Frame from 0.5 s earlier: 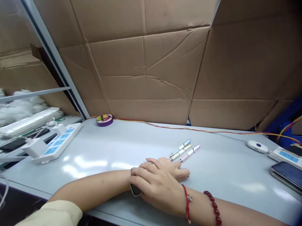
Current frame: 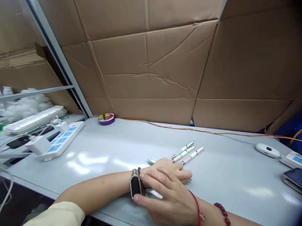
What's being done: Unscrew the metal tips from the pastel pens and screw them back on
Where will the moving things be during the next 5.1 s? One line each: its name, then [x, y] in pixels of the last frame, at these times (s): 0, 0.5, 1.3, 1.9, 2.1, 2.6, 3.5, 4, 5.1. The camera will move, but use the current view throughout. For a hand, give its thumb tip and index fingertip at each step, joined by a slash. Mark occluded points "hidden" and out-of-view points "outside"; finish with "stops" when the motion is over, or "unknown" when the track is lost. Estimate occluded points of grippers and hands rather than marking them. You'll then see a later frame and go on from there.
mint green pen: hidden hidden [151, 163] [151, 161] [151, 161] [156, 159] [181, 160] [180, 155] [188, 162]
silver metal pen tip: hidden hidden [186, 173] [191, 172] [192, 172] [199, 169] [211, 165] [211, 165] hidden
right hand: [151, 206]/[134, 202] [169, 191]/[154, 189] [189, 173]/[192, 183] [191, 172]/[193, 178] [194, 170]/[197, 176] [213, 165]/[225, 173] [208, 153]/[223, 164] [210, 151]/[216, 158] [206, 169]/[195, 161]

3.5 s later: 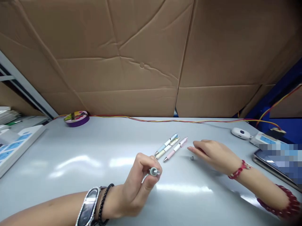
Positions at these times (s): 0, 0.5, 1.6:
mint green pen: [153, 171] [154, 162] [166, 165]
left hand: [155, 176]/[160, 173] [154, 170]/[158, 168] [169, 168]/[174, 169]
right hand: [190, 146]/[204, 156] [191, 144]/[197, 150] [186, 169]/[174, 163]

